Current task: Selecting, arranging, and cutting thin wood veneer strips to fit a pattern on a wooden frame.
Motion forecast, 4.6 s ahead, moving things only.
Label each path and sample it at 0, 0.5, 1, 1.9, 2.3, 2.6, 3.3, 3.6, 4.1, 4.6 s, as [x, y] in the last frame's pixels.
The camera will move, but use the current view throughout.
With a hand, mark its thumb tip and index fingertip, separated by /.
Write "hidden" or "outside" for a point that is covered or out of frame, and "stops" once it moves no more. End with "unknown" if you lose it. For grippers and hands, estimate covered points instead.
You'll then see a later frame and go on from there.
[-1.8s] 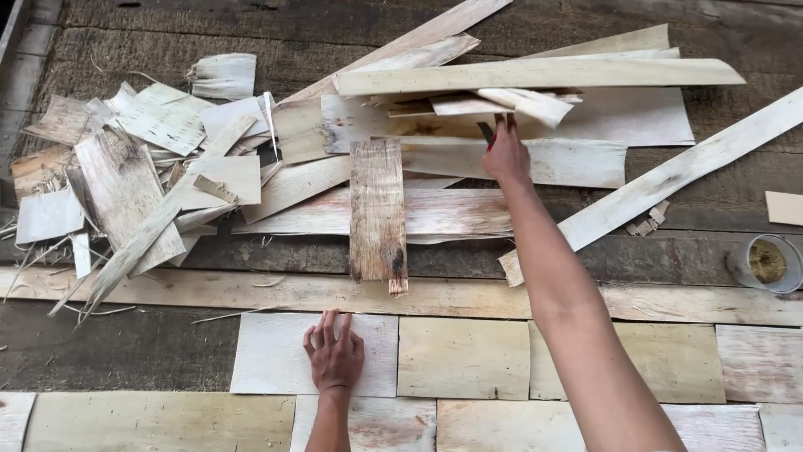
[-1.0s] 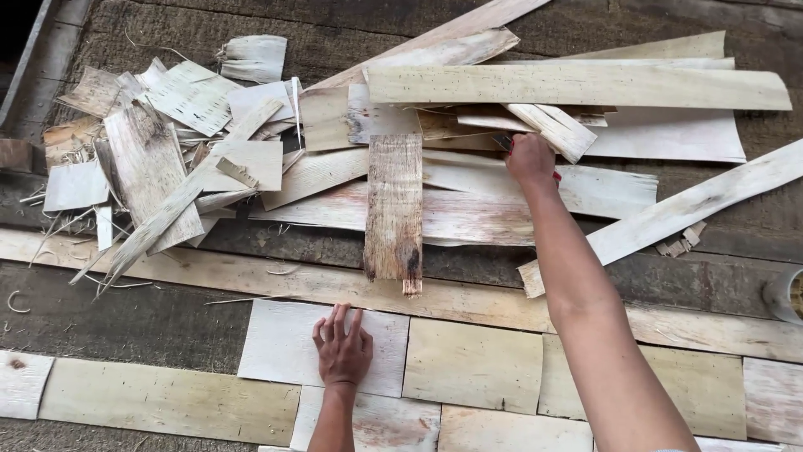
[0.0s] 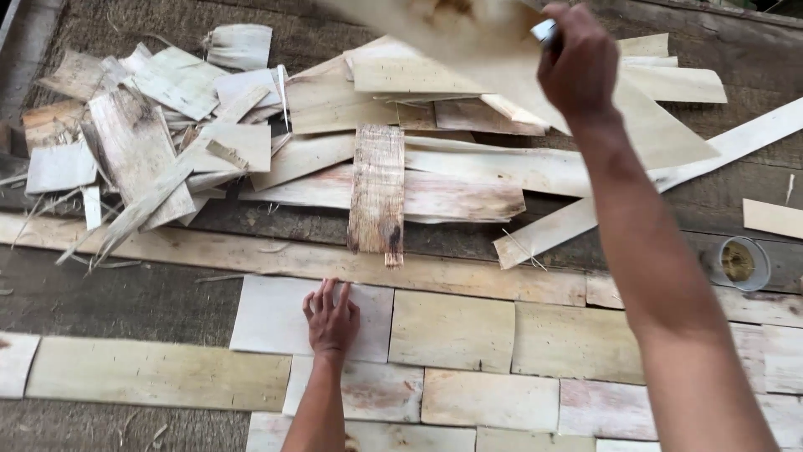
red utility knife: [550, 38] outside outside outside outside outside outside outside outside outside
wide pale veneer strip with brown knot: [514, 56] [717, 75] [763, 177] outside outside outside outside outside outside outside
left hand: [346, 302]/[349, 284] [348, 309]/[344, 290] [329, 281]/[333, 274] outside outside outside outside outside outside outside
right hand: [565, 35]/[545, 12] outside outside outside outside outside outside outside outside outside

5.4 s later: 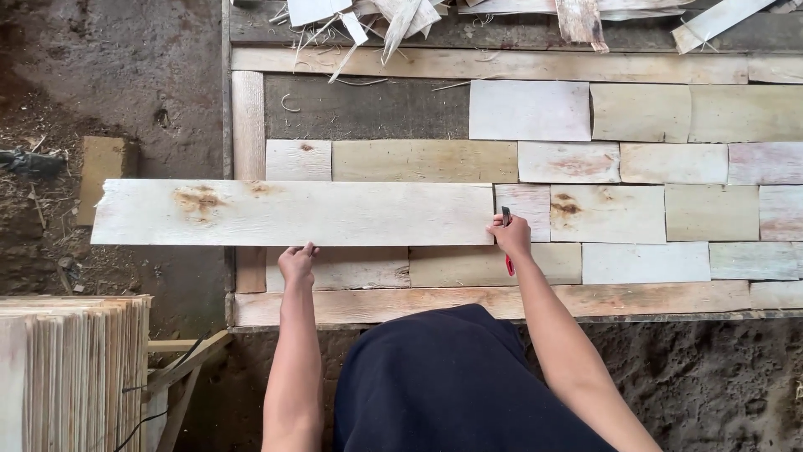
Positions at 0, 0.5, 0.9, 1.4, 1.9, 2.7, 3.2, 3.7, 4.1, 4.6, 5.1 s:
red utility knife: [508, 244] [511, 246] [511, 246] [511, 241] [508, 243] [505, 241] [503, 240] [504, 239] [460, 232] [446, 237] [446, 234]
left hand: [311, 242]/[307, 244] [314, 244]/[309, 246] [314, 244]/[309, 246] [317, 244]/[312, 246] [316, 244]/[315, 251] [318, 244]/[316, 251] [318, 244]/[316, 250] [318, 245]/[317, 251] [321, 246]/[320, 252] [340, 291]/[339, 298] [288, 301]/[296, 306]
right hand: [488, 230]/[492, 221] [491, 232]/[495, 223] [492, 233]/[495, 224] [492, 232]/[497, 221] [490, 230]/[494, 223] [489, 226]/[493, 219] [488, 224]/[492, 217] [491, 225]/[492, 218] [455, 237]/[452, 217] [446, 245]/[445, 229] [442, 250]/[447, 236]

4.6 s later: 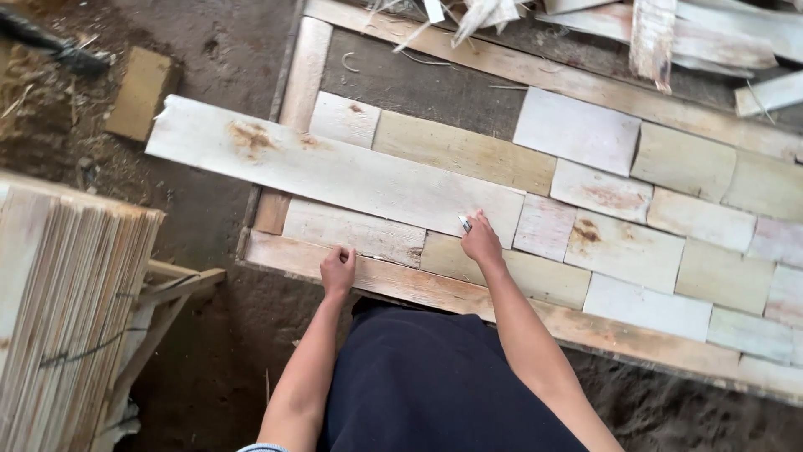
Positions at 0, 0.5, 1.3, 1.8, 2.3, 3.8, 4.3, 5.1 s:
red utility knife: [467, 226] [468, 223] [335, 194] [295, 166] [302, 160] [289, 179] [274, 198] [268, 215]
left hand: [353, 251]/[350, 257] [305, 245]/[311, 252] [265, 175]/[276, 133] stops
right hand: [465, 234]/[467, 219] [460, 237]/[468, 227] [324, 182]/[326, 183] [287, 153]/[290, 162] [303, 151]/[304, 161] [285, 167]/[291, 177] [272, 186]/[275, 201] [264, 201]/[263, 216]

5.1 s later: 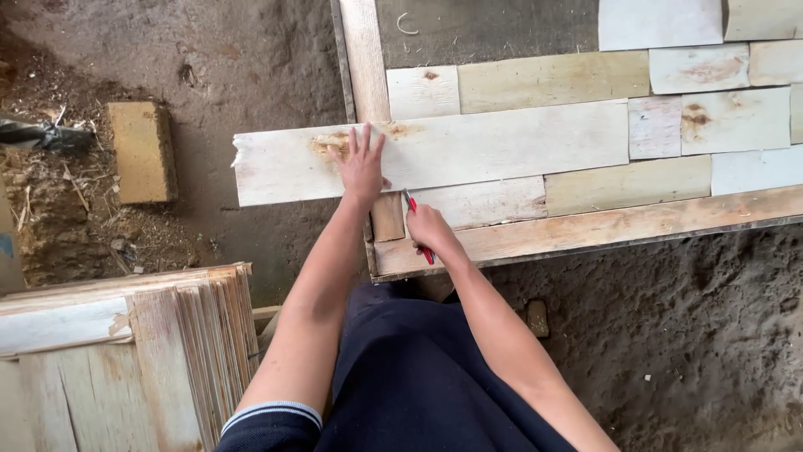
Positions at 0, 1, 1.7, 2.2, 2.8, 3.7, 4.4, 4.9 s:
red utility knife: [418, 227] [497, 246] [562, 212] [641, 172] [631, 160] [626, 131] [610, 27] outside
wide pale veneer strip with brown knot: [434, 151] [421, 154] [557, 161] [573, 147] [571, 147] [561, 90] [570, 80] [570, 84]
left hand: [389, 187]/[383, 137] [375, 115]/[368, 127] [463, 133]/[459, 140] [528, 115]/[518, 125] [527, 125]/[520, 133] [524, 57]/[520, 63] [529, 96]/[525, 55] [523, 98]/[519, 54]
right hand: [412, 215]/[410, 229] [487, 236]/[482, 244] [550, 208]/[550, 212] [627, 169]/[625, 169] [619, 158]/[615, 159] [614, 130]/[607, 132] [590, 22]/[587, 36] outside

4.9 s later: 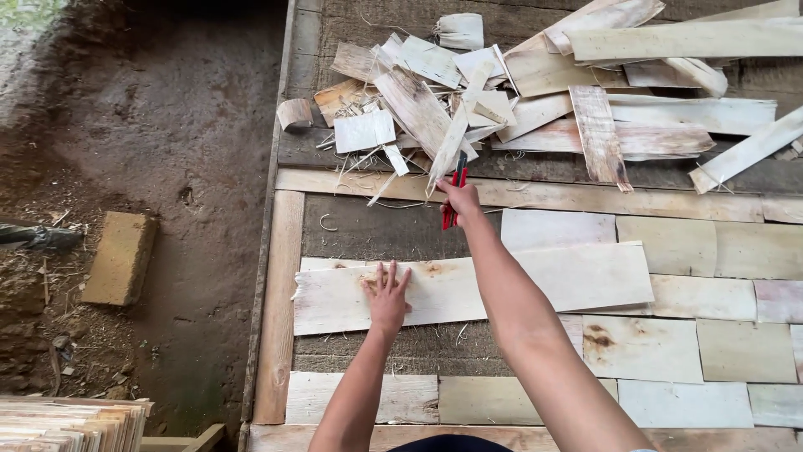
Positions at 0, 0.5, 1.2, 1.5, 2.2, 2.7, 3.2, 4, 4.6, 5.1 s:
red utility knife: [454, 192] [467, 291] [470, 412] [462, 401] [462, 372] stops
narrow veneer strip with frayed end: [459, 126] [454, 194] [393, 308] [406, 315] [422, 306] stops
left hand: [409, 309]/[410, 271] [413, 310]/[406, 282] [410, 334]/[414, 320] [422, 340]/[413, 322] [430, 326]/[423, 290] [432, 329]/[424, 292] [432, 329]/[424, 289] [433, 330]/[425, 290] stops
right hand: [438, 183]/[443, 184] [444, 290]/[450, 278] [446, 421]/[445, 407] [442, 410]/[442, 399] [447, 377]/[446, 373] stops

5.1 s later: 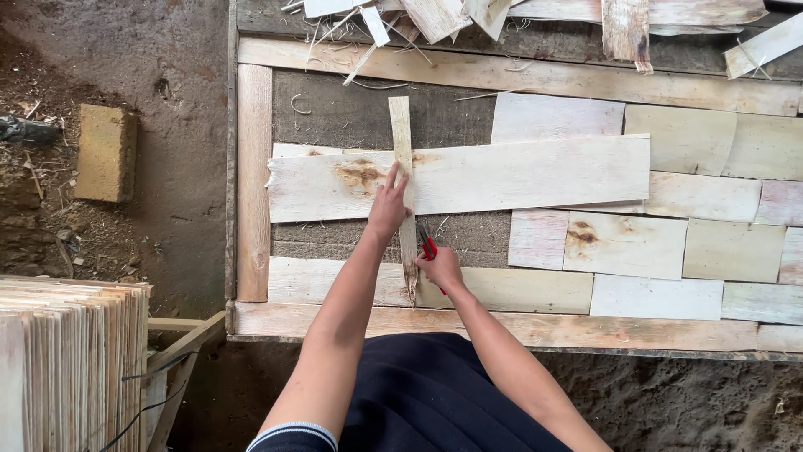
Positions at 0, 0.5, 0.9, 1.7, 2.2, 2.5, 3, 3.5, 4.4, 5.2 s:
red utility knife: [432, 256] [431, 254] [431, 254] [436, 213] [421, 168] [417, 167] [414, 167] [413, 166] [413, 177] [421, 233]
left hand: [410, 216]/[407, 176] [410, 215]/[407, 175] [410, 215]/[407, 173] [409, 217]/[407, 173] [409, 212]/[409, 173] [408, 211]/[409, 172] [403, 211]/[408, 173] [404, 210]/[408, 172] [399, 202]/[409, 170] [408, 209]/[409, 171]
right hand: [417, 263]/[418, 261] [418, 263]/[418, 262] [417, 264]/[417, 261] [429, 230]/[432, 224] [415, 182]/[422, 184] [408, 184]/[416, 189] [402, 186]/[410, 189] [399, 182]/[410, 185] [395, 186]/[411, 187] [405, 252]/[417, 252]

